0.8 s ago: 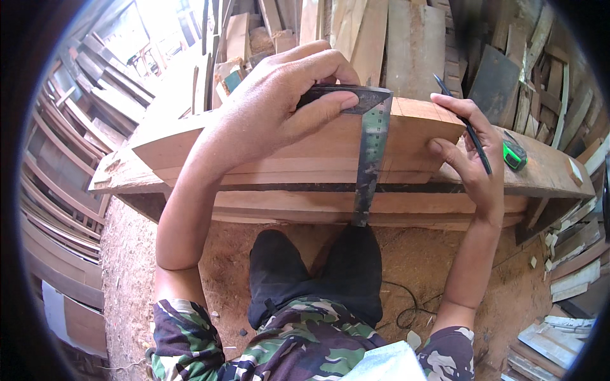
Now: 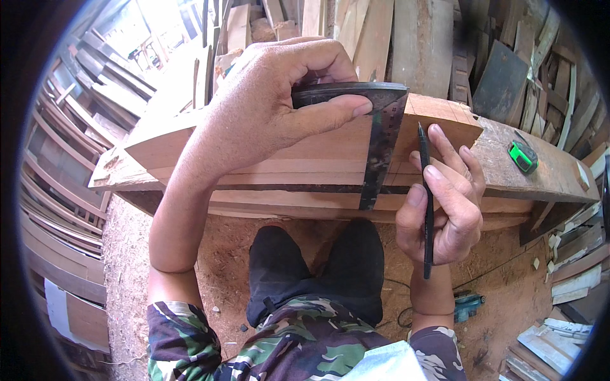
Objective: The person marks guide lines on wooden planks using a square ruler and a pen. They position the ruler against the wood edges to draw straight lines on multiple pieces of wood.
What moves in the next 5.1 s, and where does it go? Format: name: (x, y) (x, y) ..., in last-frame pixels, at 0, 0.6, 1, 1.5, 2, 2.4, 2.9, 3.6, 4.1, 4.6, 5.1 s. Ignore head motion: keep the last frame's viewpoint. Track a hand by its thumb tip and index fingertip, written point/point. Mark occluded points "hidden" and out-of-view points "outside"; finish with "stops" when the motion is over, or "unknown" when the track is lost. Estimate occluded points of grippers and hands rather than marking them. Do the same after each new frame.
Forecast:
metal try square ruler: (381, 122) (381, 122) (381, 121) (382, 122) (388, 122) (392, 122) (391, 122) (390, 123) (422, 127) (429, 127) (431, 128)
black pen: (428, 200) (422, 197) (420, 194) (417, 191) (431, 199) (428, 195) (427, 192) (460, 186) (495, 196) (478, 201) (472, 199)
long reddish wooden plank: (310, 150) (310, 150) (311, 150) (312, 149) (313, 150) (314, 150) (314, 150) (308, 150) (318, 150) (329, 148) (335, 149)
left hand: (354, 107)/(333, 97) (347, 102)/(329, 93) (355, 104)/(336, 92) (352, 104)/(333, 95) (367, 103)/(345, 92) (369, 101)/(349, 89) (366, 101)/(346, 90) (370, 108)/(341, 95) (407, 103)/(373, 92) (410, 102)/(388, 88) (416, 106)/(389, 95)
right hand: (418, 177)/(433, 171) (409, 175)/(420, 167) (406, 173)/(415, 163) (404, 171)/(410, 163) (424, 181)/(427, 171) (417, 175)/(425, 162) (418, 172)/(423, 158) (456, 157)/(444, 144) (480, 175)/(490, 153) (462, 180)/(470, 158) (456, 176)/(464, 158)

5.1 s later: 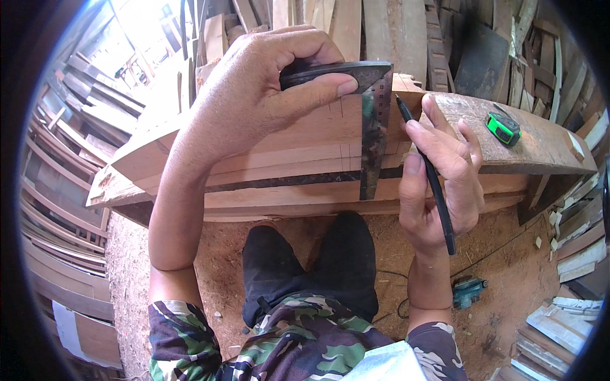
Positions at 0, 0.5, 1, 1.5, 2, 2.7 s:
metal try square ruler: (374, 105) (374, 103) (375, 101) (388, 102) stops
black pen: (431, 172) (419, 168) (451, 164) (444, 167) (439, 169) (431, 164)
left hand: (352, 85)/(327, 81) (351, 86)/(328, 79) (352, 82)/(324, 78) (363, 82)/(339, 73) (363, 83)/(341, 72) (366, 83)/(344, 75)
right hand: (411, 151)/(411, 129) (403, 146)/(399, 126) (434, 149)/(438, 125) (426, 152)/(434, 127) (421, 154)/(427, 129) (421, 145)/(420, 123)

